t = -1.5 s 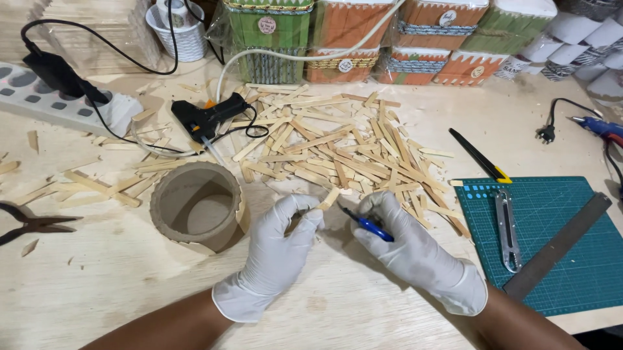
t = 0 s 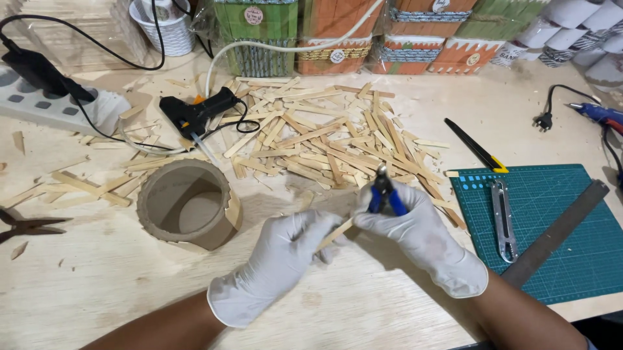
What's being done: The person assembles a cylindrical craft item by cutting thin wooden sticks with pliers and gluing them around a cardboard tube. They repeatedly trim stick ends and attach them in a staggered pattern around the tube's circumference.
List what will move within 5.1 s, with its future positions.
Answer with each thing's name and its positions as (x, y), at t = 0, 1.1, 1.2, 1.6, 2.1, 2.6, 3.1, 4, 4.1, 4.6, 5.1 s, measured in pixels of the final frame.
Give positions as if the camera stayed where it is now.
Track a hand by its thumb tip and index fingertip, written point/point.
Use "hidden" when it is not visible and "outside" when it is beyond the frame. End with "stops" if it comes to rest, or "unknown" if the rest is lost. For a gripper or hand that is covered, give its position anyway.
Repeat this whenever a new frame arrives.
thin wooden craft stick: (331, 238) (310, 204) (310, 204) (319, 210) (320, 211) (320, 212) (321, 214) (324, 219) (329, 225) (334, 234) (328, 224)
blue-handled cutting pliers: (384, 192) (387, 190) (385, 191) (355, 217) (353, 219) (353, 219) (353, 221) (353, 224) (356, 227) (361, 235) (369, 209)
left hand: (334, 220)/(345, 236) (315, 206)/(324, 204) (315, 206)/(323, 207) (323, 223)/(329, 223) (325, 229)/(330, 216) (324, 228)/(328, 213) (325, 229)/(329, 219) (329, 235)/(332, 224) (333, 239)/(339, 223) (339, 251)/(342, 237) (330, 239)/(334, 238)
right hand: (356, 220)/(360, 207) (383, 189)/(353, 181) (379, 191)/(350, 178) (352, 232)/(344, 209) (351, 231)/(338, 198) (349, 231)/(336, 198) (350, 230)/(337, 203) (348, 234)/(340, 216) (348, 233)/(342, 224) (341, 237)/(352, 240) (347, 222)/(343, 215)

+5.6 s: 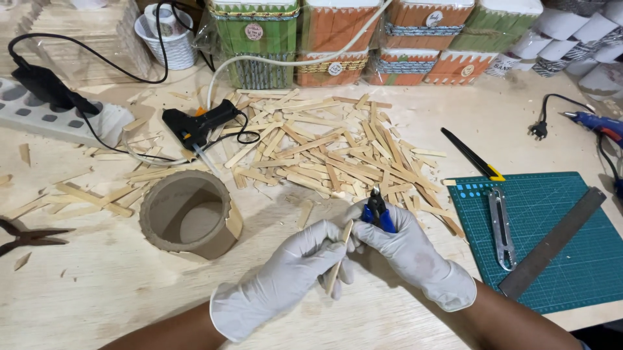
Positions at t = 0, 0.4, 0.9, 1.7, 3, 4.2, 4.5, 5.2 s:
thin wooden craft stick: (339, 259) (319, 224) (320, 225) (321, 226) (324, 234) (327, 239) (321, 231) (320, 229)
blue-handled cutting pliers: (378, 212) (348, 226) (344, 230) (348, 233) (356, 243) (356, 244) (351, 236) (348, 236)
left hand: (345, 248)/(347, 252) (326, 229)/(326, 229) (326, 232)/(327, 227) (326, 234)/(329, 230) (328, 243)/(332, 233) (331, 248)/(334, 238) (325, 241)/(327, 230) (325, 239)/(323, 232)
right hand: (355, 226)/(347, 221) (350, 236)/(351, 227) (351, 238)/(353, 239) (355, 242)/(357, 241) (343, 248)/(344, 247) (339, 244)/(355, 253) (338, 242)/(346, 251) (348, 244)/(352, 238)

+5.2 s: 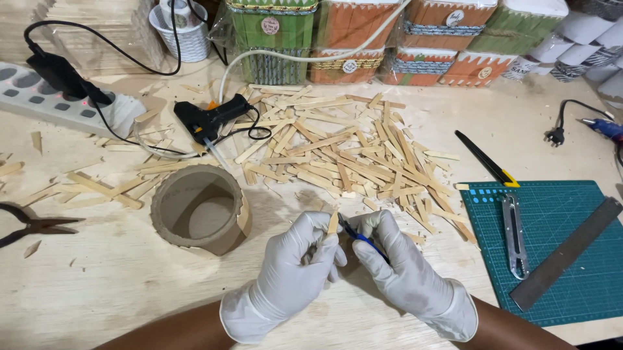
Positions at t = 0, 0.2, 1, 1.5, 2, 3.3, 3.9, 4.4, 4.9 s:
thin wooden craft stick: (332, 229) (332, 233) (341, 241) (330, 227) (329, 211) (334, 220) (340, 228) (335, 229) (343, 257)
blue-handled cutting pliers: (359, 237) (359, 238) (368, 247) (369, 209) (359, 215) (358, 232) (359, 233) (377, 211) (351, 226)
left hand: (336, 239)/(335, 233) (337, 242)/(339, 233) (343, 252)/(346, 243) (334, 236)/(336, 237) (329, 220)/(341, 227) (335, 230)/(340, 235) (343, 235)/(346, 248) (337, 233)/(344, 246) (348, 245)/(353, 235)
right hand: (360, 246)/(364, 240) (360, 246)/(365, 241) (356, 247)/(364, 252) (370, 222)/(357, 227) (363, 227)/(369, 226) (360, 242)/(365, 238) (355, 244)/(359, 251) (369, 224)/(366, 235) (338, 253)/(353, 217)

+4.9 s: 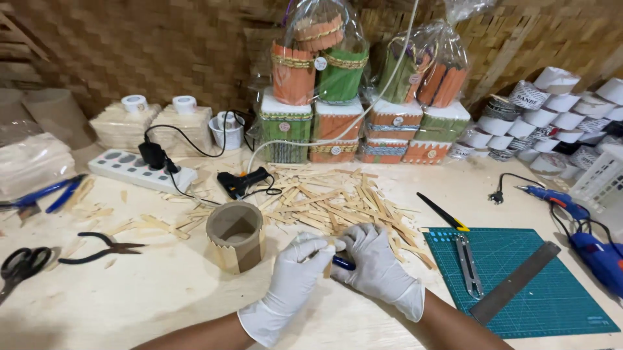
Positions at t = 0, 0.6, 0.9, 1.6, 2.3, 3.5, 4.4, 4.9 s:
thin wooden craft stick: (329, 259) outside (263, 346) (264, 297) (225, 207) (194, 189) (216, 167) (213, 178)
blue-handled cutting pliers: (342, 262) (337, 248) (338, 258) stops
black hot glue gun: (239, 182) (239, 182) (239, 182) (239, 182) (239, 182) (242, 153) (265, 167) (260, 179)
left hand: (332, 249)/(335, 243) (274, 330)/(274, 324) (247, 331)/(243, 326) (235, 295)/(243, 290) (204, 196)/(213, 209) (180, 201)/(179, 195) (205, 175)/(203, 170) (211, 180)/(208, 174)
right hand: (329, 272)/(339, 245) (327, 260)/(335, 256) (308, 317)/(302, 333) (291, 304)/(302, 309) (282, 197)/(273, 206) (244, 164)/(246, 149) (261, 177)/(264, 187) (261, 189)/(267, 203)

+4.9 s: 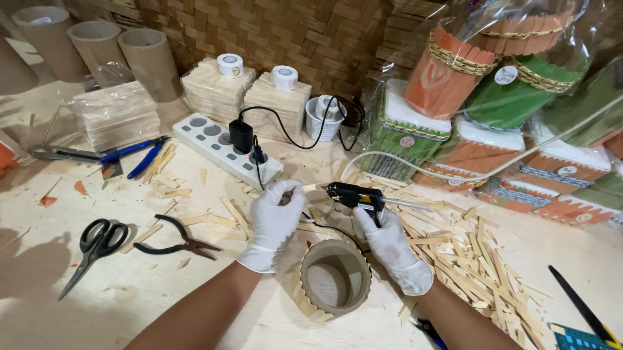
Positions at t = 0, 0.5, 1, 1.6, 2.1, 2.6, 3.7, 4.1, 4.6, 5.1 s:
thin wooden craft stick: (307, 189) (306, 191) (308, 191) (309, 191) (309, 191) (307, 192) (307, 169) (383, 266) outside outside
black hot glue gun: (355, 197) (356, 198) (357, 198) (357, 197) (356, 198) (351, 205) (345, 205) (358, 220) stops
left hand: (304, 191)/(302, 183) (301, 193)/(301, 186) (302, 194)/(303, 188) (300, 196)/(304, 189) (302, 196)/(306, 190) (299, 197)/(304, 192) (288, 173)/(290, 168) (355, 237)/(363, 234) outside/(419, 349) (304, 312)/(313, 293)
right hand: (355, 210)/(358, 230) (349, 209)/(355, 230) (350, 210)/(354, 230) (356, 211)/(362, 231) (353, 210)/(346, 195) (344, 216)/(340, 196) (361, 217)/(363, 185) (398, 266)/(388, 244) outside outside

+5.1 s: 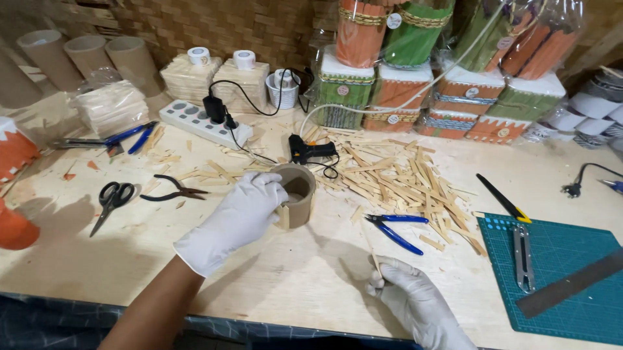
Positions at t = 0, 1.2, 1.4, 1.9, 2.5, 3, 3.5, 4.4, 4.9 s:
thin wooden craft stick: (374, 257) (331, 254) (327, 255) (323, 259) (323, 258) (327, 261) (327, 265) (327, 269) (317, 275)
cardboard tube partly covered with sticks: (292, 195) (329, 247) (326, 246) (324, 246) (321, 247) (325, 249) (326, 252) (327, 253) (323, 258)
left hand: (274, 216)/(278, 201) (320, 266)/(318, 244) (317, 264)/(318, 249) (312, 263)/(311, 255) (307, 255)/(311, 238) (308, 256)/(315, 235) (311, 261)/(312, 262) (309, 264)/(305, 268) (324, 275)/(320, 261)
right hand: (380, 267)/(371, 260) (355, 270)/(361, 265) (352, 268)/(354, 264) (348, 279)/(355, 262) (361, 272)/(361, 262) (359, 266)/(365, 243) (348, 268)/(366, 242) (362, 261)/(367, 239) (342, 278)/(366, 242)

